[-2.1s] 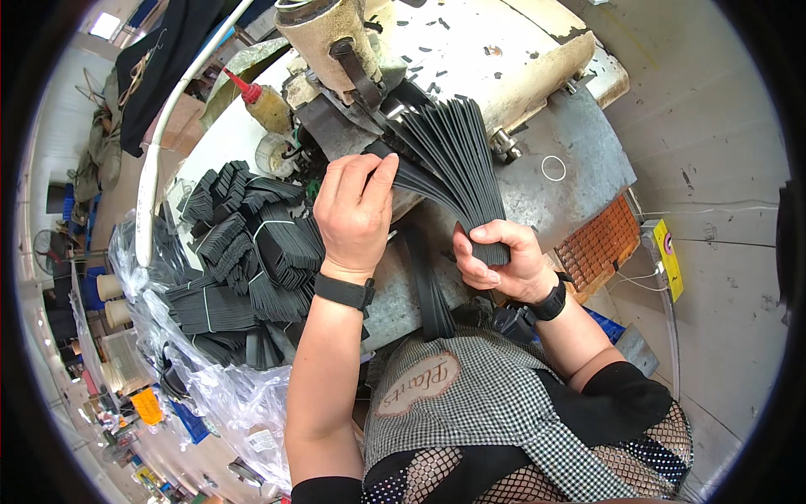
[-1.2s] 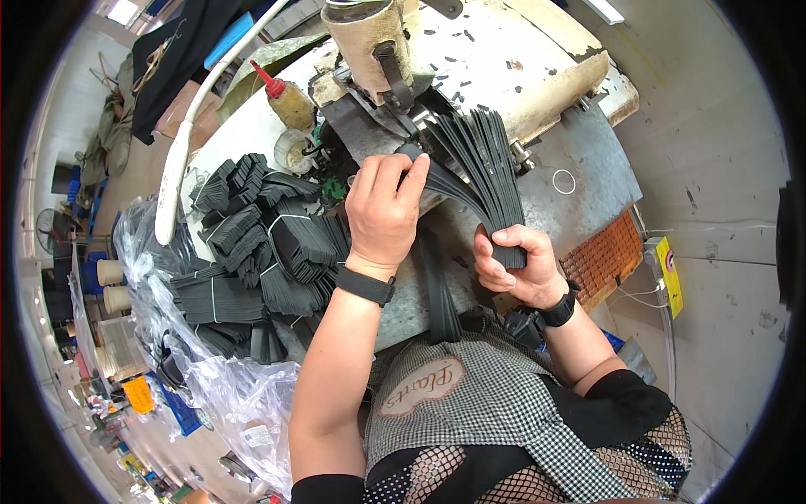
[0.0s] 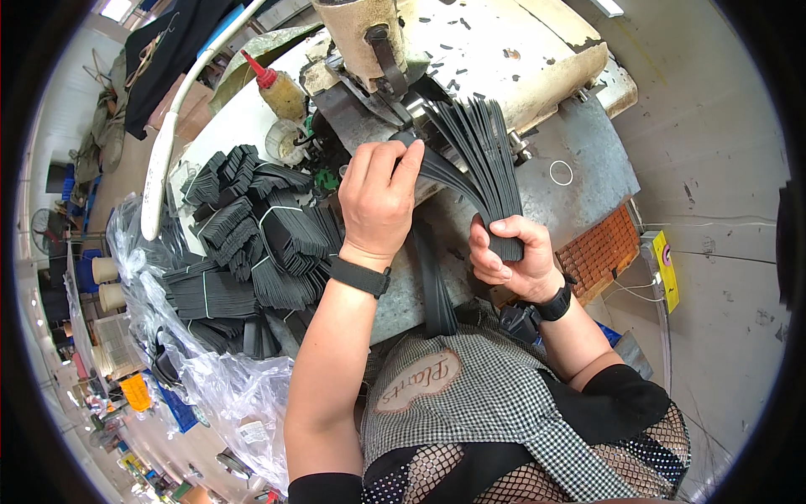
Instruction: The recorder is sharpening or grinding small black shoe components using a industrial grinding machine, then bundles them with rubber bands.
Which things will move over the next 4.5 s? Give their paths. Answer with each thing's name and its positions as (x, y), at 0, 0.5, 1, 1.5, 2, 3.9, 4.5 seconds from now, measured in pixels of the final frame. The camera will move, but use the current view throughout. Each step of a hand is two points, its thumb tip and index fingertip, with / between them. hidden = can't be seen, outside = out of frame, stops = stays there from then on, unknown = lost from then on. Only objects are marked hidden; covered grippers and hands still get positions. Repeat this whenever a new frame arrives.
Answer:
bundle of black strips: (485, 176) (488, 174) (493, 173) (486, 178) (480, 179) (520, 244) (529, 250)
left hand: (400, 169)/(421, 143) (406, 166)/(421, 146) (403, 172)/(418, 150) (398, 162)/(410, 148) (394, 162)/(408, 145) (536, 288)/(497, 294) (536, 307)/(511, 308)
right hand: (500, 221)/(487, 242) (505, 219)/(491, 240) (506, 218)/(494, 240) (499, 224)/(485, 245) (494, 226)/(483, 246) (512, 328)/(500, 340) (476, 322)/(469, 329)

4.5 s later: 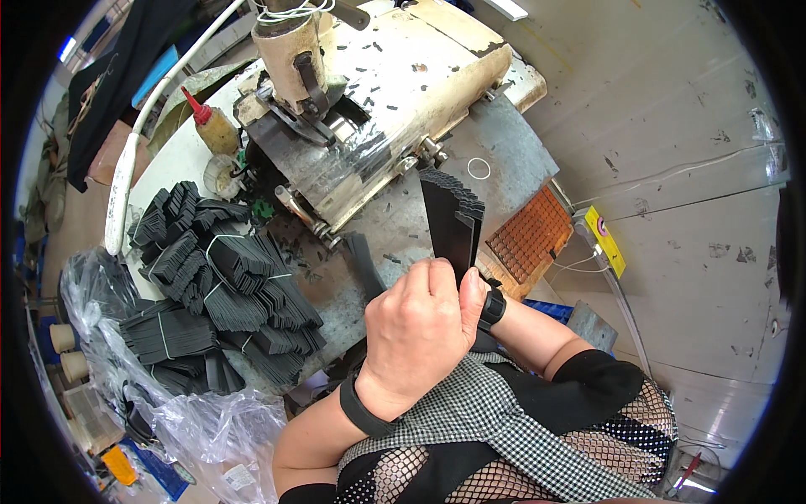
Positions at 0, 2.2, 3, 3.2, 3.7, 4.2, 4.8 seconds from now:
bundle of black strips: (455, 233) (353, 281) (342, 272) (344, 275) (339, 289) (344, 298) (286, 301)
black headset with straps: (139, 425) (140, 417) (148, 407) (147, 404) (146, 400) (145, 395) (145, 421)
left hand: (470, 277)/(447, 283) (125, 413)/(123, 413) (136, 414)/(139, 414) (135, 413)/(139, 414) (134, 413)/(139, 416) (132, 411)/(134, 412) (232, 396)/(226, 385)
right hand: (422, 313)/(417, 323) (404, 333)/(410, 337) (398, 318)/(404, 323) (399, 321)/(404, 326) (393, 332)/(399, 334) (397, 343)/(397, 339) (344, 349)/(354, 346)

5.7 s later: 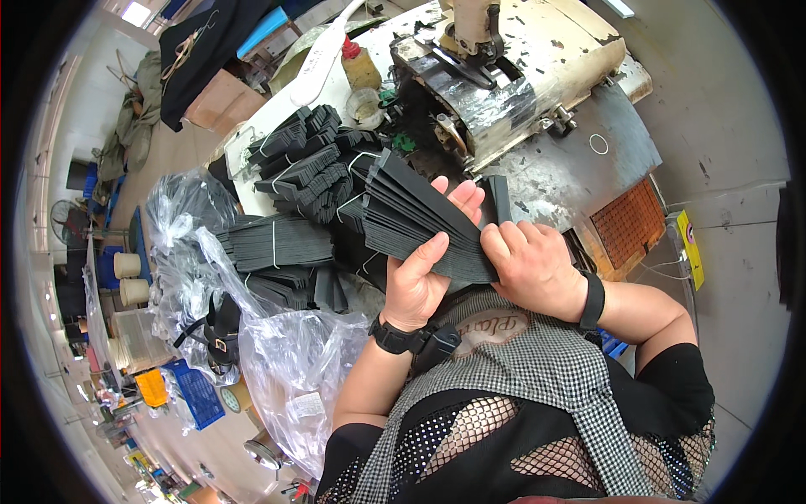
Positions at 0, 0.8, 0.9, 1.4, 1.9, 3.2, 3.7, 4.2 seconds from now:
bundle of black strips: (422, 229) (408, 242) (405, 247) (404, 254) (452, 218) (576, 182) (623, 153) (618, 146)
bundle of black strips: (496, 205) (496, 205) (496, 205) (496, 205) (496, 205) (496, 205) (496, 205) (522, 226)
left hand: (445, 235)/(441, 177) (394, 244)/(417, 193) (385, 249)/(414, 194) (401, 258)/(426, 205) (439, 217)/(434, 189) (477, 235)/(477, 219) (483, 236)/(479, 221) (485, 238)/(475, 223)
right hand: (499, 263)/(497, 244) (471, 293)/(465, 254) (469, 301)/(454, 267) (474, 313)/(455, 269) (507, 271)/(504, 210) (580, 219)/(595, 195) (617, 180)/(633, 168) (552, 213)/(558, 197)

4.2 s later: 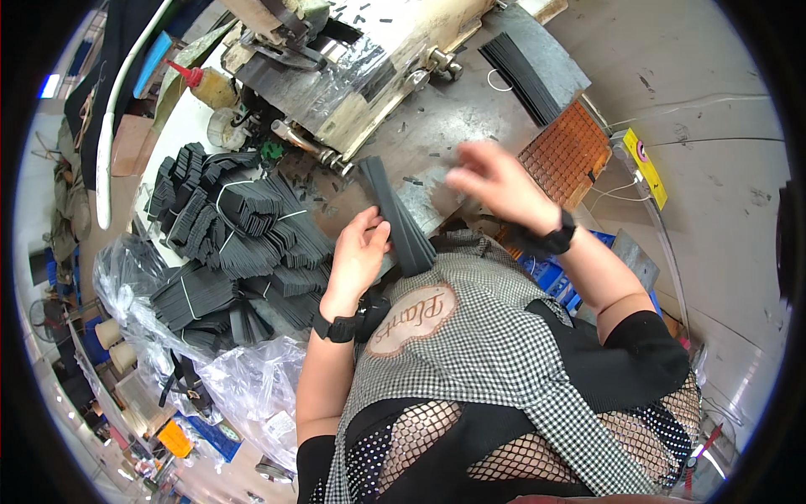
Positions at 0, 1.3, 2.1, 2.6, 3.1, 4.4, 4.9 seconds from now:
bundle of black strips: (398, 219) (401, 212) (352, 241) (373, 206) (403, 155) (331, 140) (326, 162)
left hand: (384, 224)/(374, 207) (374, 195)/(383, 174) (345, 209)/(371, 166) (409, 212)/(422, 183) (444, 187)/(443, 170) (374, 160)/(378, 119) (280, 142)/(252, 101)
right hand: (451, 179)/(460, 155) (407, 198)/(397, 194) (419, 197)/(383, 133) (339, 183)/(303, 142) (345, 150)/(332, 142) (394, 239)/(378, 238) (398, 242)/(391, 250)

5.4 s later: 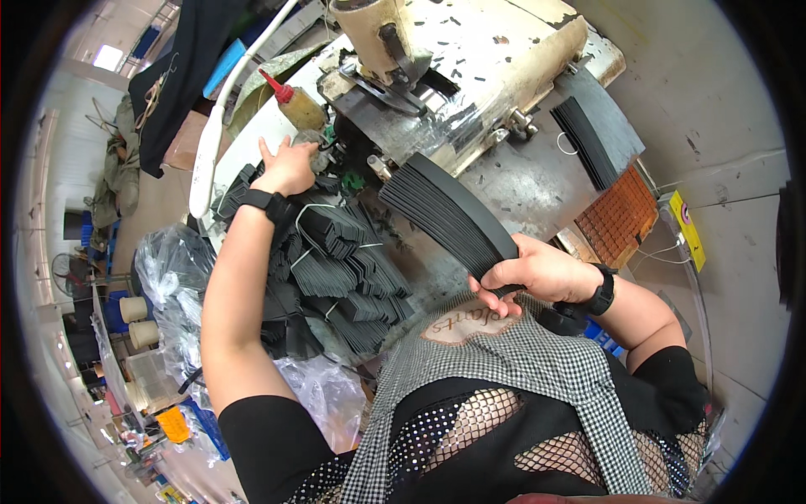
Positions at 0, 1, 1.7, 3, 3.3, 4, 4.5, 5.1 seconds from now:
bundle of black strips: (453, 218) (440, 194) (433, 198) (439, 185) (444, 187) (449, 183) stops
left hand: (300, 175)/(312, 151) (410, 158)/(432, 131) (394, 174)/(420, 148) (398, 163)/(422, 134) (403, 164)/(424, 136) (410, 163)/(424, 138) (398, 163)/(427, 136) (409, 162)/(425, 139)
right hand: (489, 283)/(478, 290) (452, 253)/(442, 264) (445, 261)/(439, 271) (465, 245)/(455, 253) (468, 240)/(460, 249) (467, 242)/(456, 248) (467, 237)/(458, 243) (469, 238)/(461, 243)

